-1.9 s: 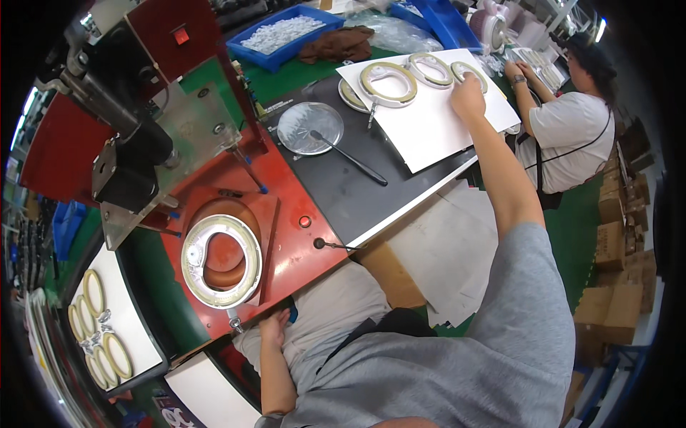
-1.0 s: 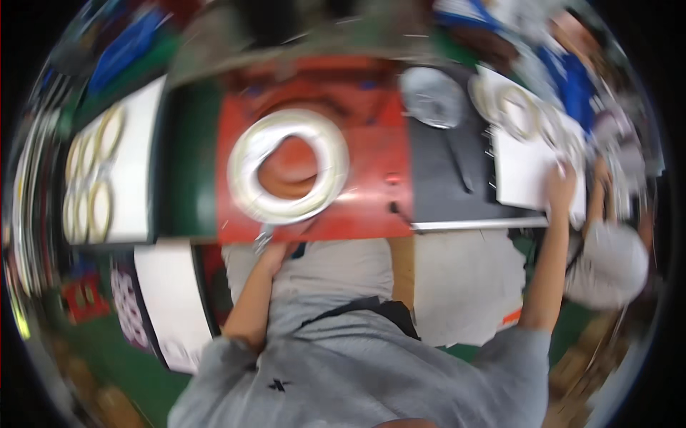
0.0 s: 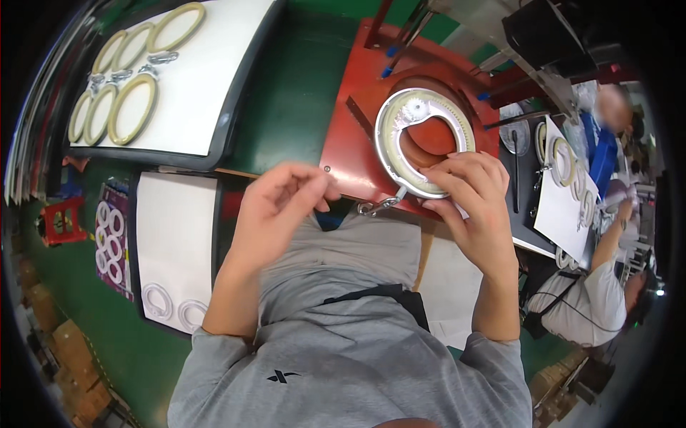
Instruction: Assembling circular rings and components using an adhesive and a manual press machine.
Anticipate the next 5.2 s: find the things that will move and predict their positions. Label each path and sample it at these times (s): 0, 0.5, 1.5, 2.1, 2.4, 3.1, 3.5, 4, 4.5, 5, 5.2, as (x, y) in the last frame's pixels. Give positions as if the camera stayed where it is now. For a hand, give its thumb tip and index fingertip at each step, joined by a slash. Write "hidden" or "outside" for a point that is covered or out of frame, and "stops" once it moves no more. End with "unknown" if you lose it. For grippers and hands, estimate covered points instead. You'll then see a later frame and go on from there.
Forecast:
white and cream ring with metal clasp: (424, 142) (384, 165) (525, 194) (559, 242) (581, 256) (577, 240) (582, 243) stops
left hand: (321, 186)/(328, 182) (314, 172)/(347, 161) (508, 209)/(506, 199) (537, 258)/(538, 249) (463, 291)/(467, 287) (354, 214)/(356, 214) (315, 201)/(316, 199) (302, 196)/(307, 194) stops
right hand: (436, 205)/(435, 174) (403, 237)/(409, 205) (486, 263)/(492, 268) (550, 270)/(542, 253) (579, 268)/(570, 264) (579, 249)/(571, 256) (535, 228)/(553, 217) (532, 224)/(539, 215) (529, 225)/(534, 218) (532, 231)/(536, 225) (530, 230)/(534, 224)

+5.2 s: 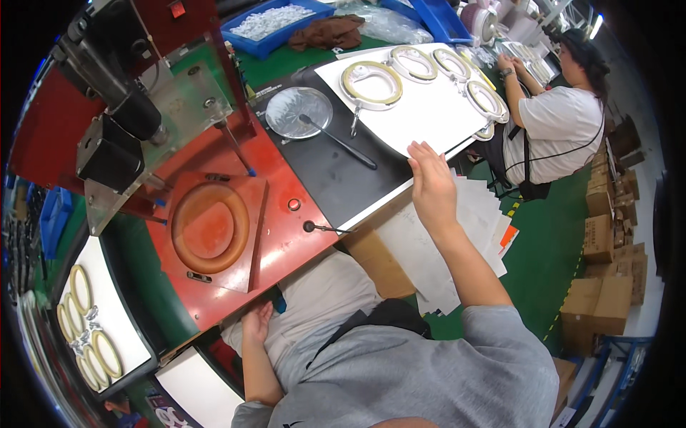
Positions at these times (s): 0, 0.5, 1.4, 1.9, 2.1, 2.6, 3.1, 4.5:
right hand: (412, 162)/(412, 151) (399, 162)/(402, 144) (475, 145)/(482, 143) (482, 137)/(480, 137) (469, 138)/(471, 136) (471, 136)/(474, 134) (498, 129)/(503, 130) (338, 258)/(340, 267)

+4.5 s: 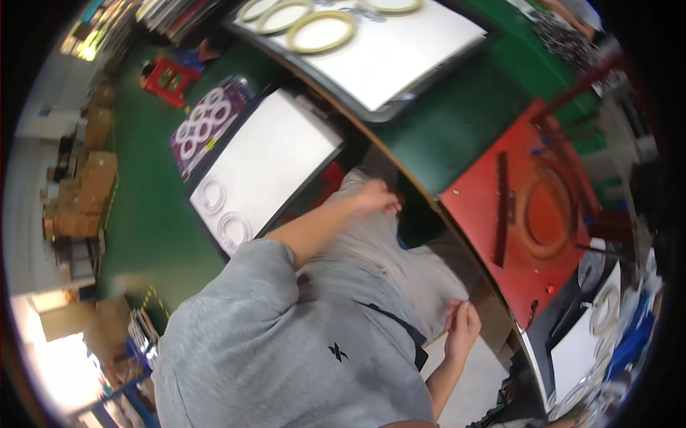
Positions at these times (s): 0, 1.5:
plain white plastic ring: (234, 230) (465, 213)
left hand: (397, 198)/(398, 200) (396, 248)/(431, 202)
right hand: (466, 303)/(454, 304) (467, 238)/(451, 226)

